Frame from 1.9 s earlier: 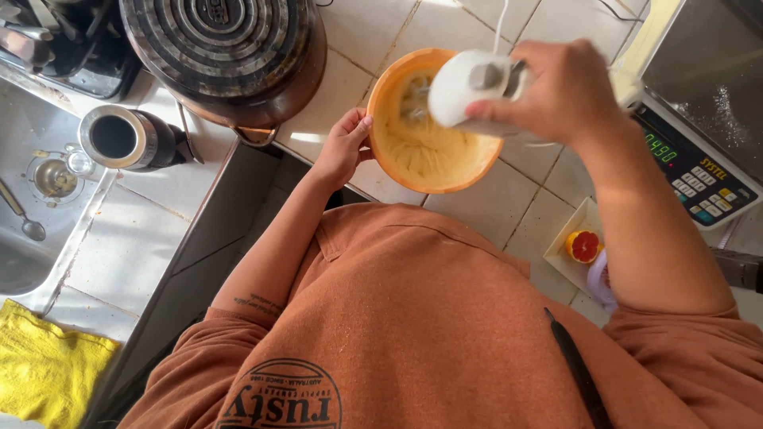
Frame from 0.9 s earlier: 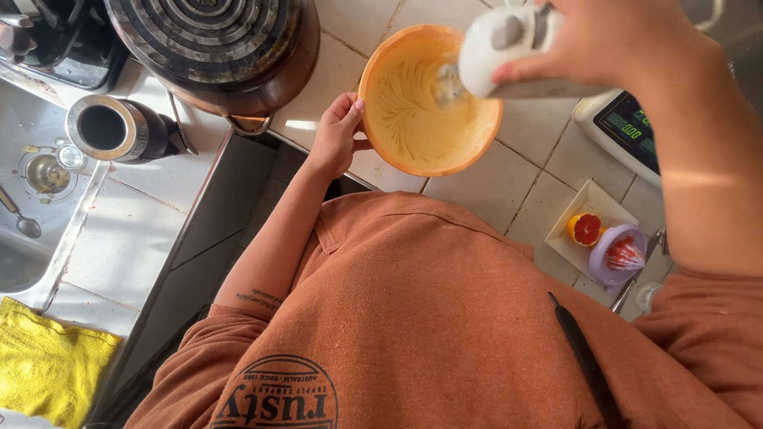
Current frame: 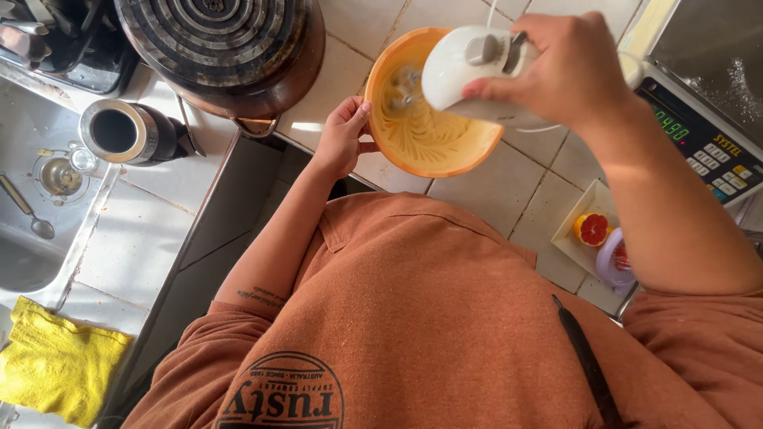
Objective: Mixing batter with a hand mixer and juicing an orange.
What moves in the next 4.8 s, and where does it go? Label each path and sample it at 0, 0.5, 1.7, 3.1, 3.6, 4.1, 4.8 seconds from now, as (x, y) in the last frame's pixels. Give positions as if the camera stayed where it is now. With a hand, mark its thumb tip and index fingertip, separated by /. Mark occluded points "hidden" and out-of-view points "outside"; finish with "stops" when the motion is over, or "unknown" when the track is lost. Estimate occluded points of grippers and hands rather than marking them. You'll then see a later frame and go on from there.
white electric hand mixer: (482, 75) (497, 79) (527, 102) (513, 108) (514, 146) (537, 116) (528, 119)
orange mixing bowl: (434, 104) (435, 103) (431, 107) (438, 117) (433, 127) stops
left hand: (366, 102)/(378, 110) (366, 99)/(374, 110) (362, 103)/(373, 111) (370, 103)/(381, 110) (418, 120)/(381, 72) (515, 129)/(519, 83) (509, 117)/(513, 78)
right hand: (473, 96)/(514, 55) (491, 102)/(534, 65) (499, 108)/(556, 78) (491, 134)/(535, 105) (494, 167)/(527, 132) (526, 143)/(569, 82) (669, 159)/(728, 162)

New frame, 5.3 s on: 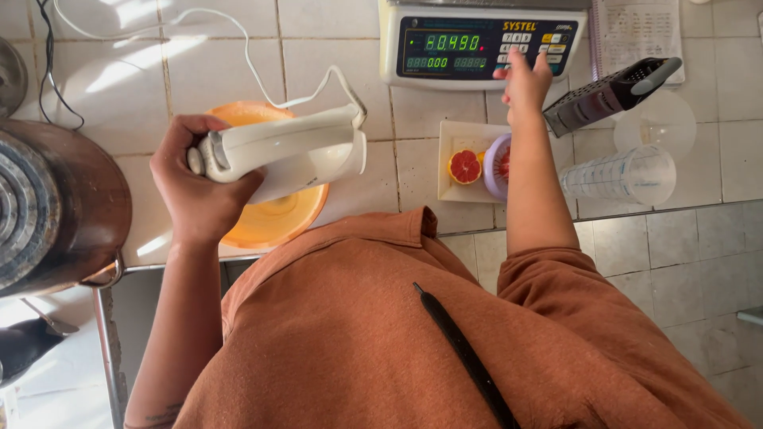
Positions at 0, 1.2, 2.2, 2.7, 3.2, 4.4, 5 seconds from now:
white electric hand mixer: (280, 151) (279, 198) (301, 185) (301, 185) (303, 185) (301, 181) (293, 182)
orange mixing bowl: (256, 185) (256, 185) (228, 172) (231, 169) (233, 169) (243, 161) (250, 162)
left hand: (258, 163)/(224, 139) (264, 244)/(192, 158) (170, 225)/(177, 230) (173, 225)/(180, 229) (172, 224)/(179, 228) stops
right hand: (513, 48)/(521, 46) (276, 217)/(301, 166) (303, 199)/(330, 172) (302, 200)/(330, 172) (303, 201)/(331, 172) (299, 198)/(329, 167) (292, 199)/(322, 166)

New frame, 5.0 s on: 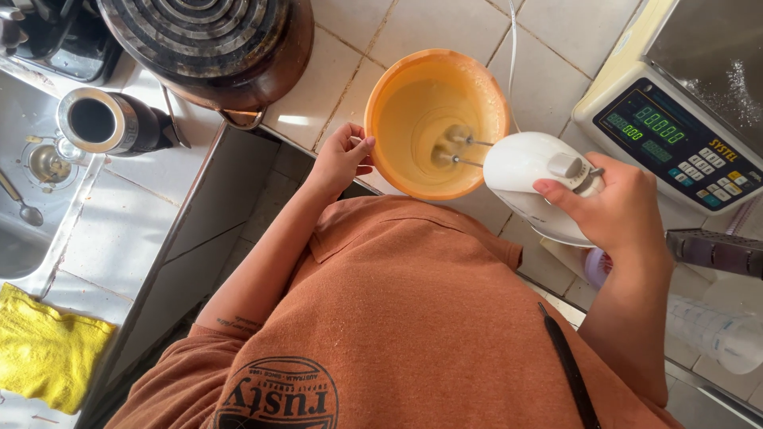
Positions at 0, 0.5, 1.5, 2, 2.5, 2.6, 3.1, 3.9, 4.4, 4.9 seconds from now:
white electric hand mixer: (536, 173) (503, 141) (493, 147) (485, 132) (478, 125) (478, 132) (508, 191) (518, 173) (531, 162) (530, 149)
orange mixing bowl: (438, 125) (409, 101) stops
right hand: (535, 187)/(566, 174) (497, 152)/(535, 132) (492, 150)/(540, 149) (480, 132)/(511, 141) (474, 139)/(502, 146) (476, 146)/(506, 149) (517, 218)/(523, 217) (536, 210)/(539, 206) (560, 192)/(561, 170) (565, 178)/(592, 146)

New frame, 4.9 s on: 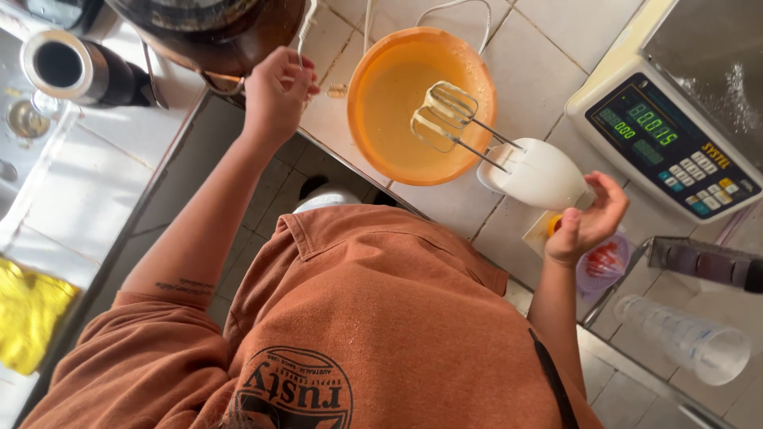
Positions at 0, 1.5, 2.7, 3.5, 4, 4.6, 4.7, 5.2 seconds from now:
white electric hand mixer: (536, 174) outside stops
purple citrus juicer: (601, 261) (601, 261) (601, 261) (592, 223) (615, 218) (734, 336) (728, 330) (735, 336)
left hand: (306, 68)/(309, 66) outside outside (619, 286)/(651, 216) (618, 270)/(675, 214) (717, 380)/outside (710, 367)/outside (700, 360)/outside
right hand: (569, 208)/(598, 176) outside (754, 425)/outside outside outside outside outside outside

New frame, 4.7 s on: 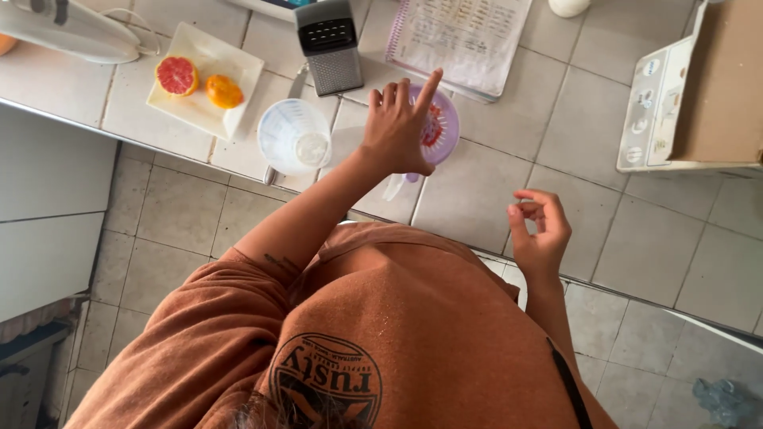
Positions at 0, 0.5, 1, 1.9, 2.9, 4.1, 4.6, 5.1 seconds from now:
purple citrus juicer: (428, 125) (431, 126) (452, 133) (452, 133) (415, 118) (448, 144) (454, 145) (457, 147)
red-fleshed orange half: (176, 76) (176, 76) (176, 76) (225, 48) (526, 181) (445, 124) (439, 130) (441, 132)
left hand: (426, 169)/(436, 69) (427, 170)/(439, 71) (336, 123)/(318, 71) (259, 76)/(218, 24) (409, 173)/(389, 167) (417, 138)/(407, 154) (428, 145)/(416, 159) (431, 150)/(418, 164)
right hand: (512, 206)/(521, 195) (509, 208)/(518, 197) (514, 212)/(521, 200) (525, 200)/(517, 192) (553, 182)/(527, 166) (443, 142)/(447, 125) (445, 144)/(449, 137) (457, 147)/(455, 142)

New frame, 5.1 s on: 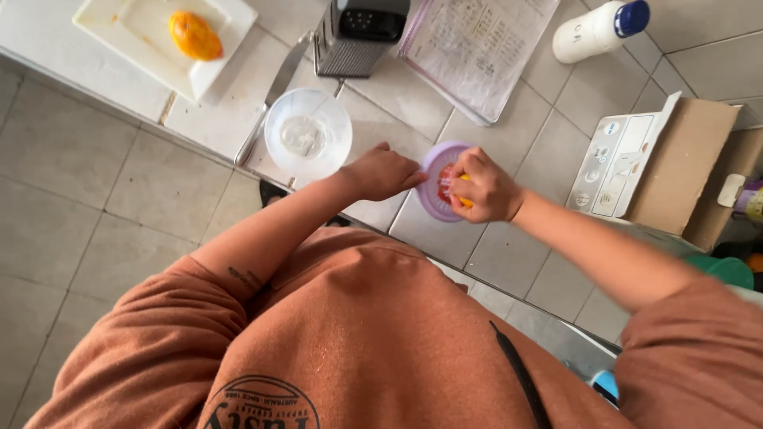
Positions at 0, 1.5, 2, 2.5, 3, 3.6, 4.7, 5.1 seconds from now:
right hand: (455, 187)/(458, 185) (448, 204)/(454, 203) (445, 190)/(454, 192) (474, 157)/(482, 177) (447, 198)/(458, 200) (453, 210)/(459, 207) (451, 186)/(463, 176) (432, 196)/(451, 186)

